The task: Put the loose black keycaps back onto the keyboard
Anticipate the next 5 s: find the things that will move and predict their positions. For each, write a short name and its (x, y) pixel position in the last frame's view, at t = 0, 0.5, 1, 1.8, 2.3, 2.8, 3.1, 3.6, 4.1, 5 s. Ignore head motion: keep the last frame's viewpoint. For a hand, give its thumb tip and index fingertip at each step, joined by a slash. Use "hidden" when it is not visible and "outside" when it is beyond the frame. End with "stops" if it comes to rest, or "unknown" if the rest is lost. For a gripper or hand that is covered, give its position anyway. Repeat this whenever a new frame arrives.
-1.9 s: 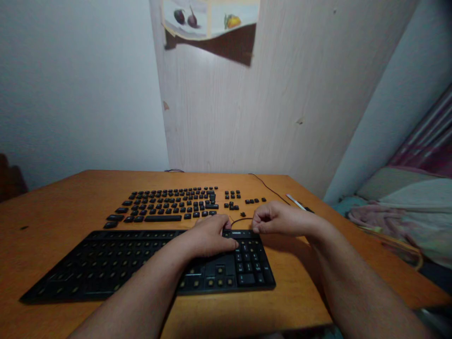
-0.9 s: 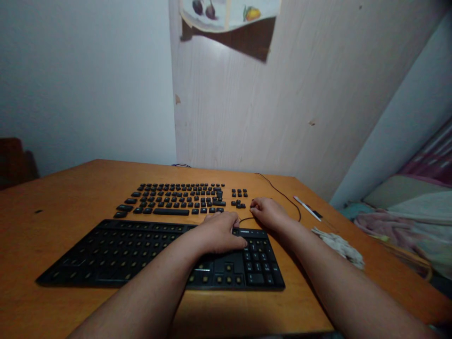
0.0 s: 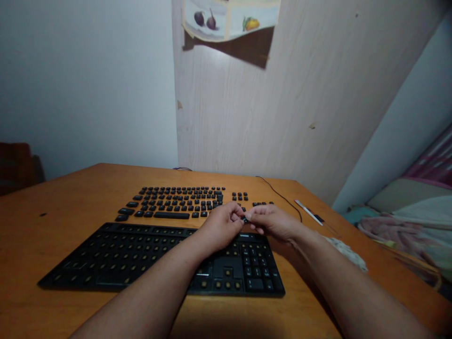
small black keycap: (245, 220) (244, 222) (247, 225) (263, 246) (256, 233) (251, 221) (250, 220) (248, 223) (260, 236) (260, 251)
left hand: (245, 222)/(244, 220) (243, 224)/(242, 220) (247, 226)/(243, 216) (247, 238)/(249, 231) (252, 237)/(251, 234) (251, 224)/(250, 220) (250, 220)/(247, 216) (248, 222)/(245, 215) (247, 227)/(245, 218) (249, 241)/(252, 239)
right hand: (245, 216)/(249, 224) (248, 222)/(246, 218) (250, 229)/(245, 224) (268, 250)/(267, 251) (261, 238)/(260, 236) (250, 218)/(256, 223) (253, 220)/(255, 226) (251, 228)/(249, 223) (264, 240)/(260, 238) (267, 257)/(263, 254)

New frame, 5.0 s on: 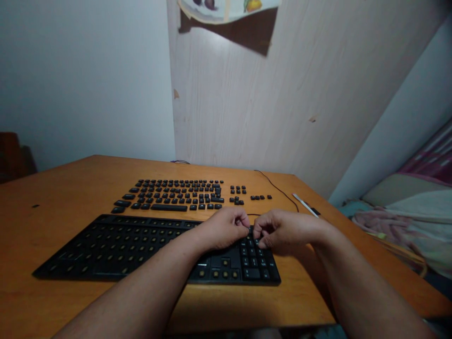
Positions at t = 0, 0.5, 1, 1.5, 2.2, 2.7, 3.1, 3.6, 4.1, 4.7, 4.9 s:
left hand: (246, 232)/(249, 231) (249, 238)/(252, 241) (255, 241)/(252, 244) (255, 242)/(253, 243) (254, 240)/(254, 244) stops

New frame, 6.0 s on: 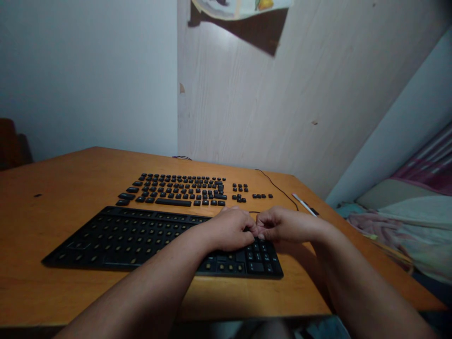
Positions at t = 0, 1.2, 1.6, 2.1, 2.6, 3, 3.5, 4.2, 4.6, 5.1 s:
left hand: (253, 237)/(257, 241) (254, 237)/(260, 239) (253, 237)/(258, 240) (253, 238)/(261, 239) (254, 237)/(262, 239) (253, 237)/(260, 241) (253, 236)/(260, 239) (250, 231)/(258, 235) (238, 220)/(245, 221) (236, 225)/(241, 228)
right hand: (262, 237)/(264, 239) (262, 232)/(264, 234) (268, 241)/(265, 239) (267, 242)/(266, 242) (266, 238)/(268, 242) (265, 241)/(265, 241) (261, 240)/(268, 241) (274, 236)/(267, 236) (278, 245)/(264, 243) (277, 247)/(264, 245)

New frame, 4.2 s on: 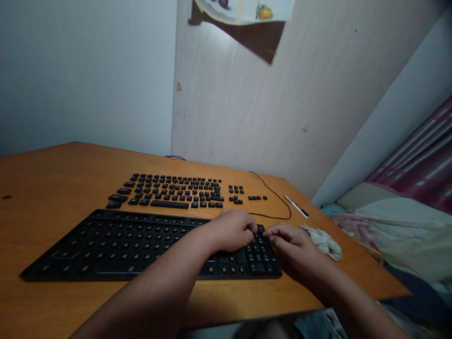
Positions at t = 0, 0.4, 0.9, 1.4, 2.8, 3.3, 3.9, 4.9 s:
small black keycap: (250, 198) (250, 198) (250, 198) (250, 198) (250, 198) (250, 198) (252, 197) (260, 199)
left hand: (249, 233)/(257, 236) (237, 222)/(244, 223) (235, 227)/(239, 230) (234, 227)/(237, 227) (233, 229)/(235, 225) (234, 229)/(235, 227) stops
right hand: (271, 237)/(265, 237) (276, 246)/(262, 244) (275, 248)/(262, 246) (276, 241)/(265, 243) (257, 192)/(255, 190) (250, 198)/(249, 196) (253, 197)/(254, 197) (261, 206)/(263, 206)

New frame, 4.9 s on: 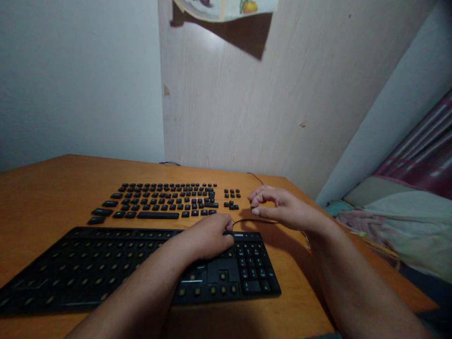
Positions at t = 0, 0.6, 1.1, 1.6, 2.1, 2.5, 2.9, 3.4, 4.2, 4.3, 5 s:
small black keycap: (252, 206) (244, 232) (237, 242) (237, 243) (239, 244) stops
right hand: (254, 213)/(257, 213) (249, 236)/(247, 232) (244, 247)/(245, 245) (244, 244)/(245, 245) (245, 244)/(246, 243) (245, 245)/(246, 242) (244, 241)/(244, 238) (244, 246)/(248, 240) (256, 201)/(254, 196) (253, 201)/(252, 197) (253, 207)/(253, 208)

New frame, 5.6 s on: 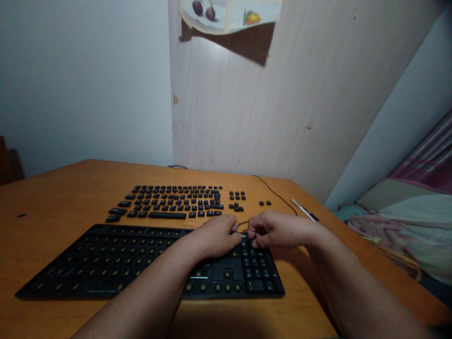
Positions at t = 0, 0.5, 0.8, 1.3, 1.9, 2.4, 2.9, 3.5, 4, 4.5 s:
left hand: (241, 235)/(235, 235) (250, 240)/(236, 236) (249, 241)/(236, 235) (248, 238)/(236, 235) (249, 239)/(236, 236) (251, 240)/(236, 235) (252, 239)/(236, 235) (254, 238)/(237, 235) (251, 238)/(237, 235) (248, 236)/(237, 235)

